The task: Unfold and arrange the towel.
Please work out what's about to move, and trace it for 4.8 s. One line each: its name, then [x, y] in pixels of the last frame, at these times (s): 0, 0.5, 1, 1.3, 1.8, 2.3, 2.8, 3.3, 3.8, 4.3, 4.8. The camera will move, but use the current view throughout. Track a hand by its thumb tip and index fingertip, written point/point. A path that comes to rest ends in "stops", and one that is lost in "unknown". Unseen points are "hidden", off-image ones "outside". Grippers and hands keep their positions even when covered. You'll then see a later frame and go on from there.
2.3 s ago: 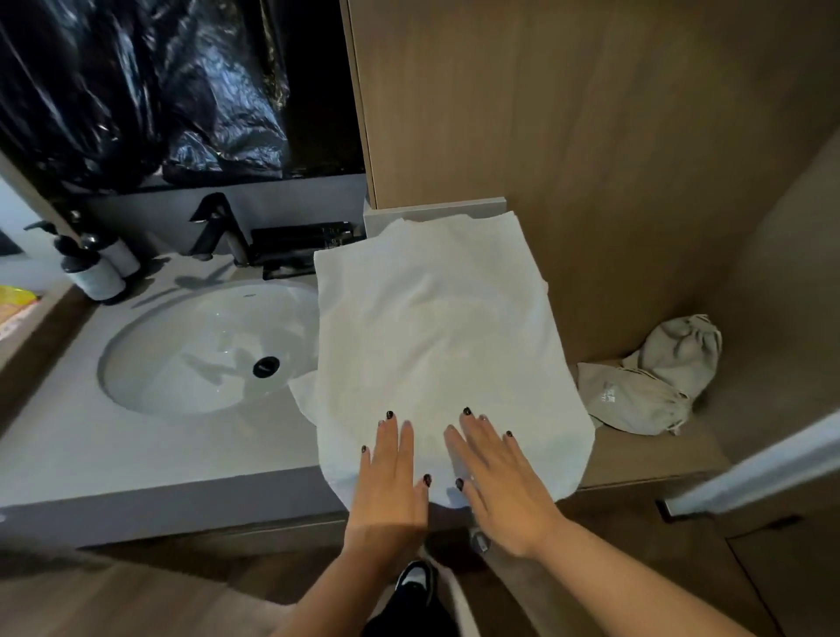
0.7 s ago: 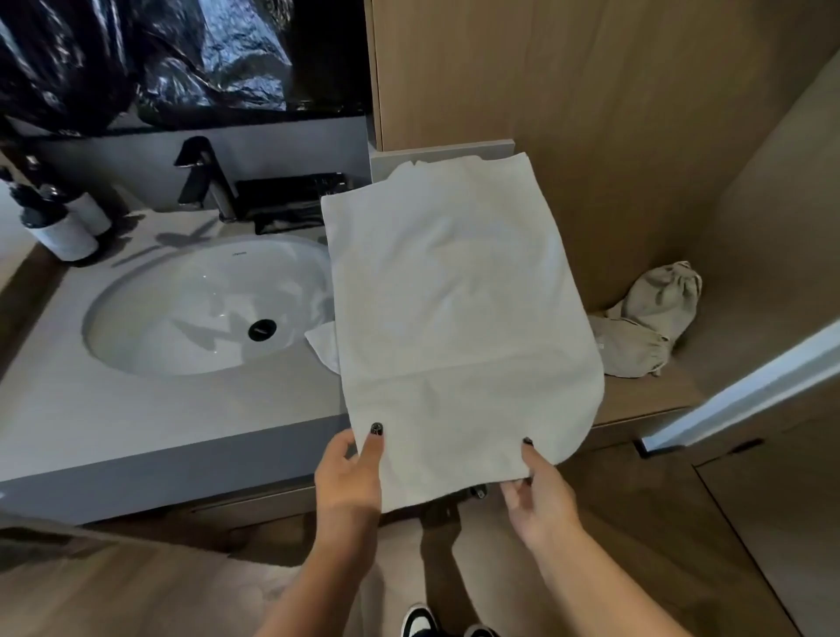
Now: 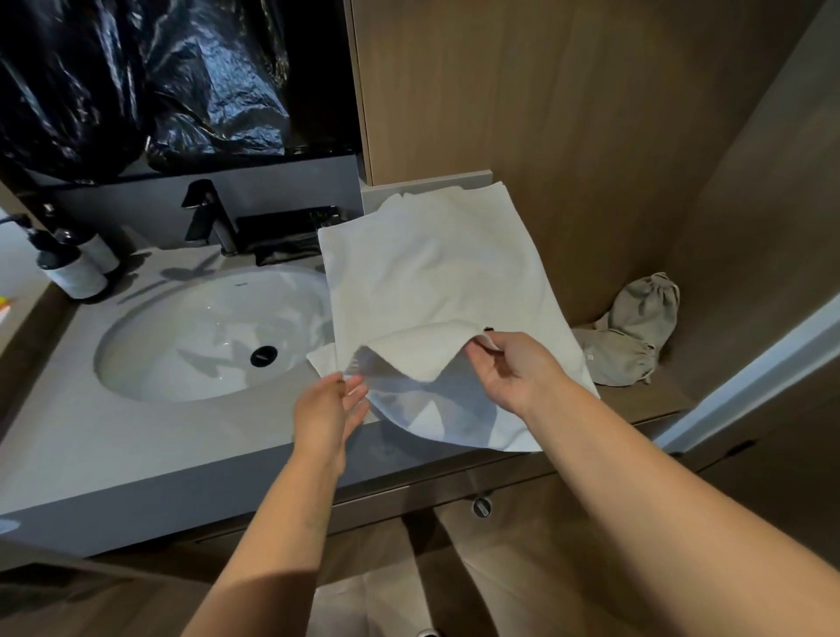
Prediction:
white hand towel: [444, 315] [451, 309] [459, 294] [462, 291] [462, 299] [456, 322] [452, 340] [450, 352] [475, 319] [500, 313] [483, 311]
left hand: [343, 386]/[348, 375] [377, 392]/[361, 381] [403, 343]/[380, 353] [397, 318]/[389, 329] [445, 381]/[428, 379] [395, 413]/[397, 428] [389, 434]/[410, 433] [434, 469]/[434, 453] [417, 421]/[423, 408] [417, 394]/[420, 373] [423, 380]/[429, 366]
right hand: [474, 336]/[467, 327] [495, 318]/[489, 316] [448, 348]/[440, 363] [453, 345]/[440, 359] [456, 343]/[448, 349] [472, 358]/[476, 356] [453, 493]/[440, 463] [460, 505]/[457, 499] [541, 456]/[555, 439] [548, 431]/[555, 411] [518, 429]/[523, 420]

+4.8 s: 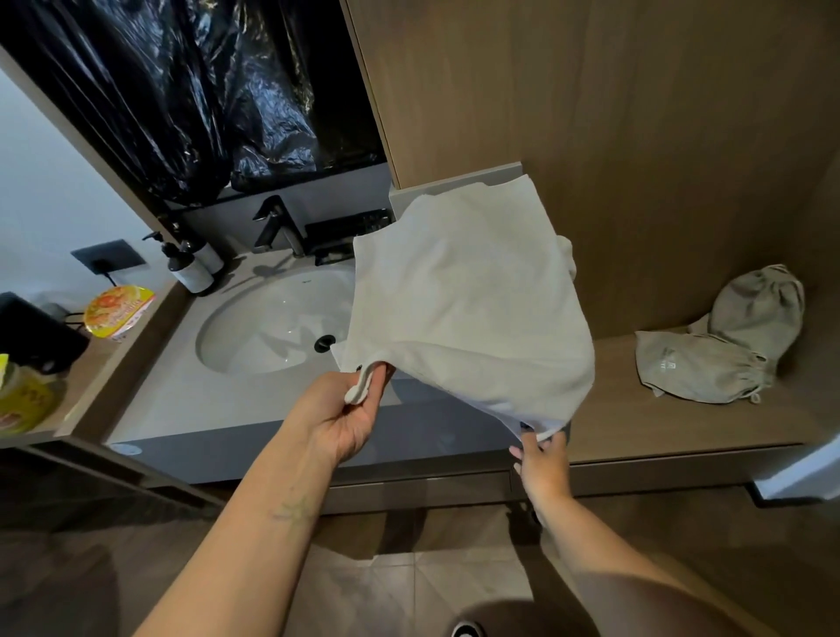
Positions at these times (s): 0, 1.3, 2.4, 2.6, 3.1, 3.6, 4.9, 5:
white hand towel: [470, 309] [466, 354] [439, 274] [441, 276] [432, 250] [442, 260] [448, 274] [448, 278]
left hand: [375, 370]/[391, 358] [388, 531]/[382, 467] [345, 278]/[349, 266] [346, 272]/[349, 265] [343, 235]/[344, 232] [354, 245]/[354, 240] [381, 255]/[374, 258] [375, 253]/[369, 258]
right hand: [522, 432]/[535, 424] [658, 433]/[647, 425] [553, 216]/[528, 212] [554, 217]/[523, 216] [540, 188]/[539, 188] [528, 181]/[522, 182] [518, 209]/[525, 208] [517, 210]/[521, 206]

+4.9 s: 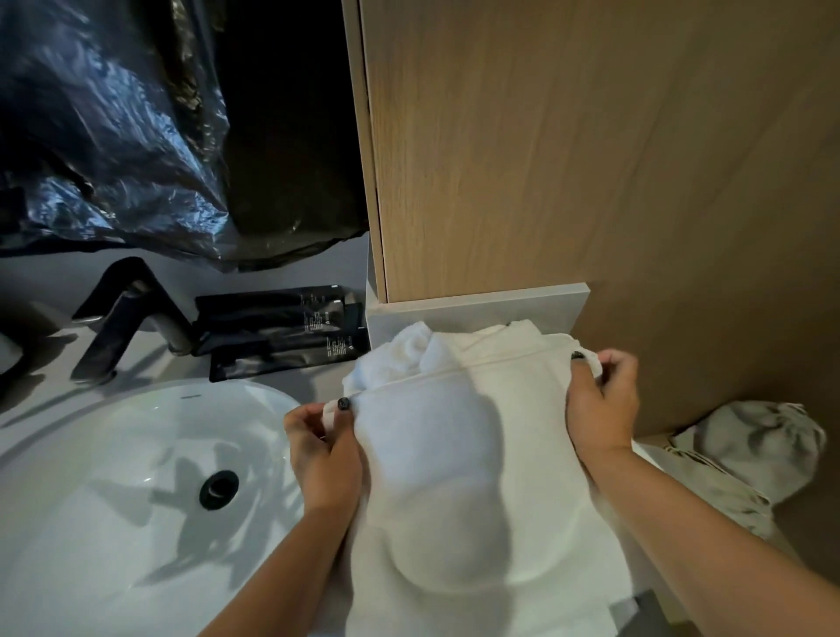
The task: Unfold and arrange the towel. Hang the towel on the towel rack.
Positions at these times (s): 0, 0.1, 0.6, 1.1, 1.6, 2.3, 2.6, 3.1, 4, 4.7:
white hand towel: [475, 486] [480, 503] outside outside outside outside outside outside outside outside
left hand: [339, 404]/[326, 411] [331, 406]/[320, 417] [193, 603]/[186, 619] outside [268, 604]/[247, 562] outside/[273, 574] outside/[371, 634] outside outside unknown
right hand: [578, 358]/[589, 358] [576, 360]/[587, 358] [827, 458]/outside [833, 608]/[838, 611] [606, 515]/[614, 470] [521, 614]/[536, 520] outside/[467, 624] outside/[610, 584] outside/[729, 624] outside

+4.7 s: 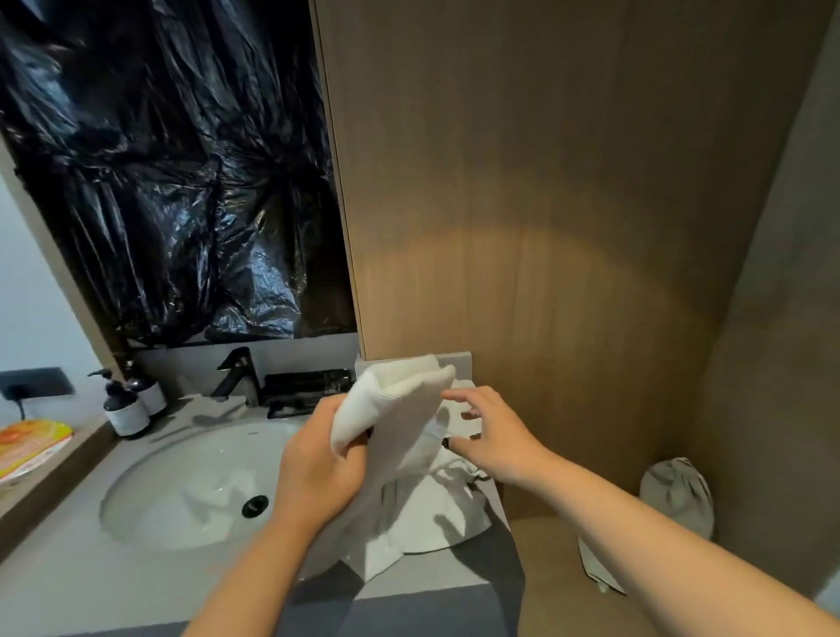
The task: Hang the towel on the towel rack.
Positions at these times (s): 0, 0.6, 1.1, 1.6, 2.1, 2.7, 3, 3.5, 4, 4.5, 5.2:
white hand towel: [383, 453] [485, 384] [697, 271] outside outside outside outside outside outside outside outside
left hand: [356, 439]/[363, 403] [434, 303]/[424, 256] [608, 171]/[610, 40] [723, 62]/[683, 56] outside outside outside outside outside outside outside
right hand: [445, 439]/[438, 392] [585, 348]/[550, 316] [821, 211]/[790, 194] outside outside outside outside outside outside outside outside

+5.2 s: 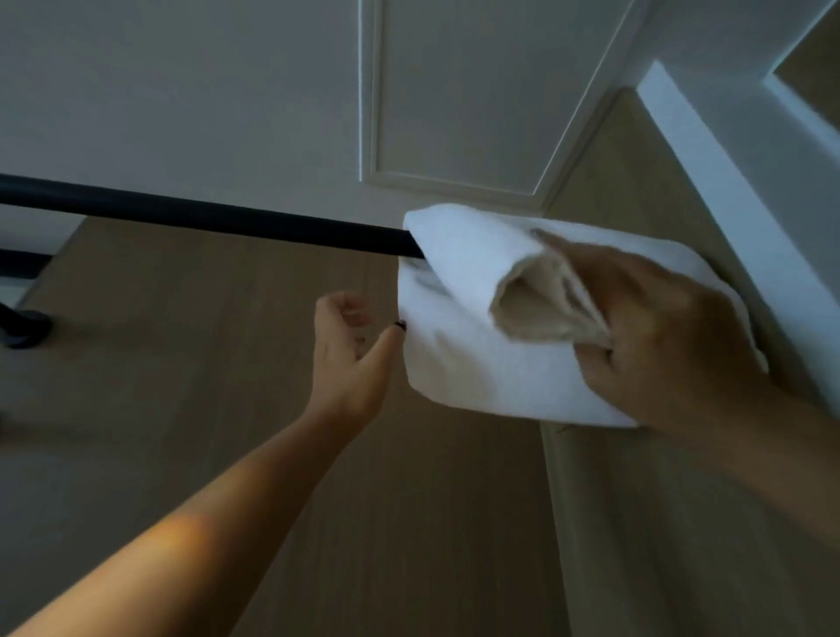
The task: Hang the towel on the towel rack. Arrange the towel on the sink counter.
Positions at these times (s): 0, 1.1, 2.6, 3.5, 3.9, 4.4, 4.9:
white hand towel: [525, 309] [533, 314] [527, 325] [523, 326] [549, 317] stops
left hand: [401, 326]/[368, 296] [472, 247]/[466, 279] [502, 206]/[437, 241] [440, 222]/[407, 238] [196, 235]/[201, 195] outside unknown
right hand: [580, 305]/[554, 234] [545, 397]/[478, 345] [527, 215]/[559, 252] [526, 261]/[536, 220] [291, 231]/[348, 187] outside unknown

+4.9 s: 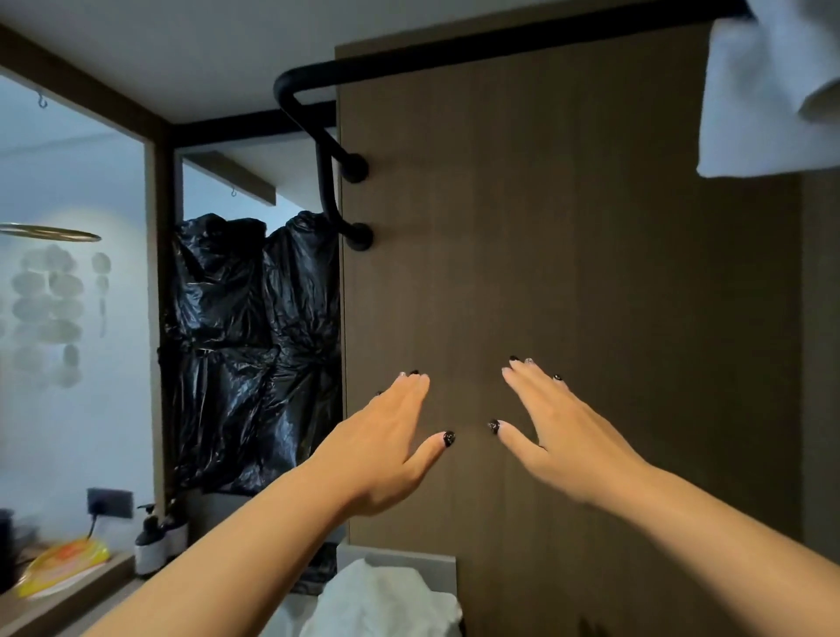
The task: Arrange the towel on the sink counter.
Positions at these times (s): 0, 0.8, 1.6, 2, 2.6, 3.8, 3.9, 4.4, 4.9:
white terry towel: [400, 604] [400, 604] [400, 604] [385, 628] [382, 613] outside outside outside outside
left hand: [448, 428]/[427, 364] [366, 559]/[361, 503] [295, 610]/[300, 563] [310, 612]/[314, 558] [291, 624]/[296, 566] [260, 635]/outside outside outside outside
right hand: [494, 415]/[502, 356] [398, 596]/[405, 541] [374, 605]/[376, 579] [370, 588]/[372, 590] [370, 523]/[366, 526] outside outside outside outside

